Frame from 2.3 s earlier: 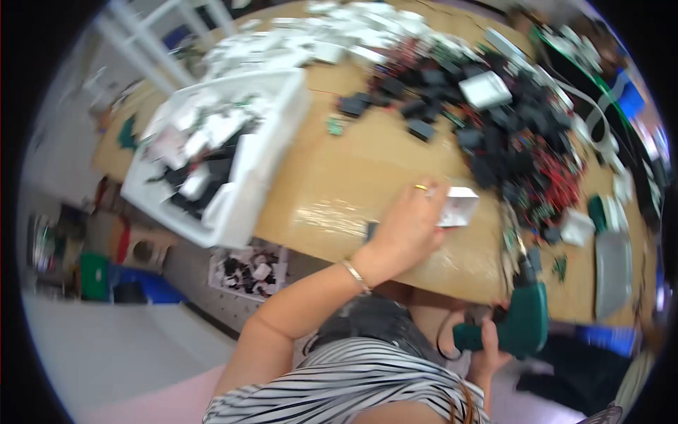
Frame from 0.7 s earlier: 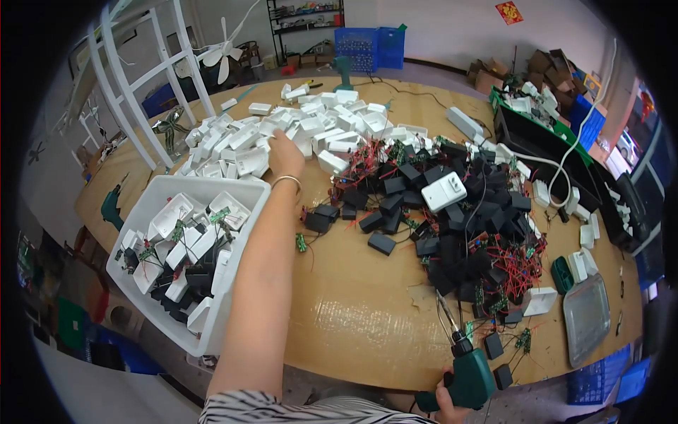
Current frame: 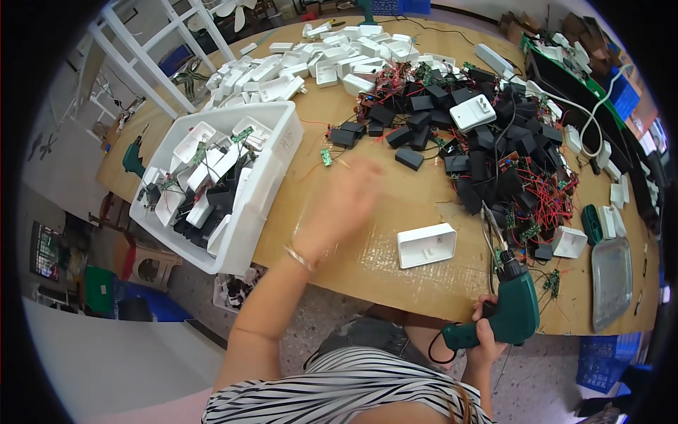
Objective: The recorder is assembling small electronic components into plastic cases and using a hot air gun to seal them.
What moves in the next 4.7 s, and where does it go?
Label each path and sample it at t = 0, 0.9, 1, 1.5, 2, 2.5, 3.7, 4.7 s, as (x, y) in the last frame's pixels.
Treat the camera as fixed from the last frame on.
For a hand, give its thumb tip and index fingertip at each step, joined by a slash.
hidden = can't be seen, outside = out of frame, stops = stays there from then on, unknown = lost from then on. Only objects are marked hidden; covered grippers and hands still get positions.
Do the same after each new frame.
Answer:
green soldering gun: (515, 305) (512, 303) (512, 301) (524, 310) (520, 326) (505, 330) (499, 338) (514, 303)
black box wired to circuit board: (342, 138) (299, 124) (304, 129) (340, 298) hidden hidden (384, 350) (381, 311)
left hand: (379, 192)/(372, 173) (295, 105)/(297, 102) (304, 109)/(303, 107) (385, 218)/(388, 225) (365, 306)/(359, 303) (369, 308)/(376, 297) (399, 367)/(399, 362) (412, 318)/(412, 311)
right hand: (482, 323)/(493, 295) (479, 316)/(494, 290) (479, 316)/(495, 289) (492, 325)/(499, 290) (492, 345)/(502, 306) (471, 351)/(484, 312) (432, 349)/(452, 321) (453, 322)/(479, 290)

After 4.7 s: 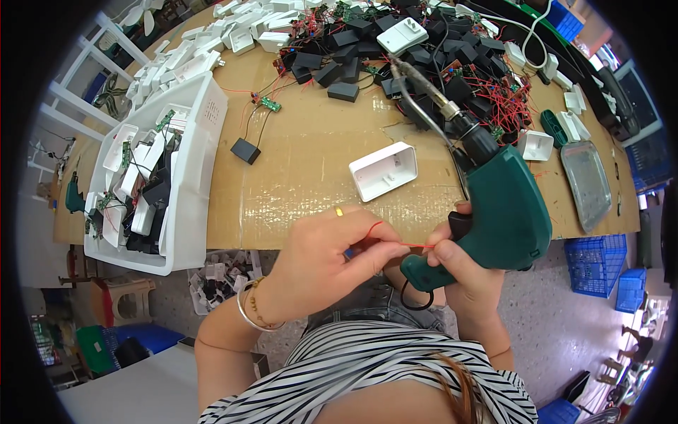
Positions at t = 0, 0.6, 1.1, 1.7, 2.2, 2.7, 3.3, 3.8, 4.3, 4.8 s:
green soldering gun: (504, 207) (502, 247) (486, 260) (501, 266) (481, 262) (478, 262) (477, 263) (478, 261) stops
open white plastic case: (383, 171) (390, 167) (400, 161) stops
black box wired to circuit board: (355, 252) (317, 214) (323, 194) (323, 198) stops
left hand: (393, 251)/(390, 243) (379, 186)/(379, 176) (391, 188)/(387, 178) (404, 181)/(399, 180) stops
right hand: (442, 244)/(459, 203) (461, 268)/(473, 233) (452, 278)/(467, 247) (463, 282)/(473, 253) (445, 278)/(458, 254) (440, 279)/(453, 252) (439, 281)/(453, 254) (440, 281)/(454, 253) (445, 279)/(460, 249) (444, 278)/(460, 250)

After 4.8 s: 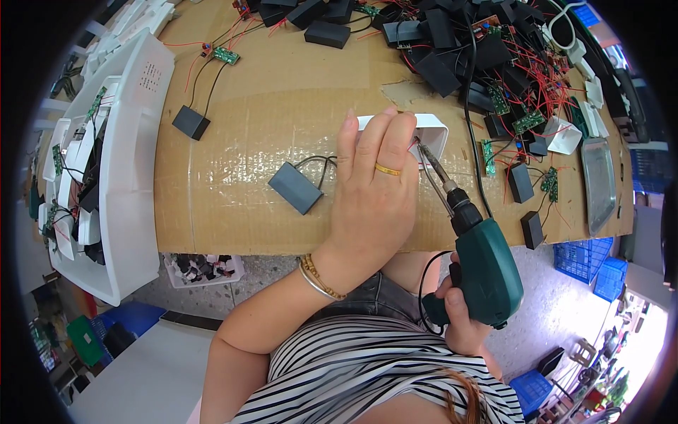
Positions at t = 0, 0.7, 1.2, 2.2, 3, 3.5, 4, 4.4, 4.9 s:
green soldering gun: (488, 268) (488, 269) (486, 268) (501, 290) (494, 276) (487, 266) (486, 263) stops
right hand: (448, 293)/(467, 253) (444, 294)/(458, 263) (444, 293)/(460, 260) (458, 311)/(471, 270) (450, 297)/(469, 257) (444, 290)/(461, 250) (442, 289)/(459, 249) (442, 284)/(446, 272) (442, 284)/(452, 254)

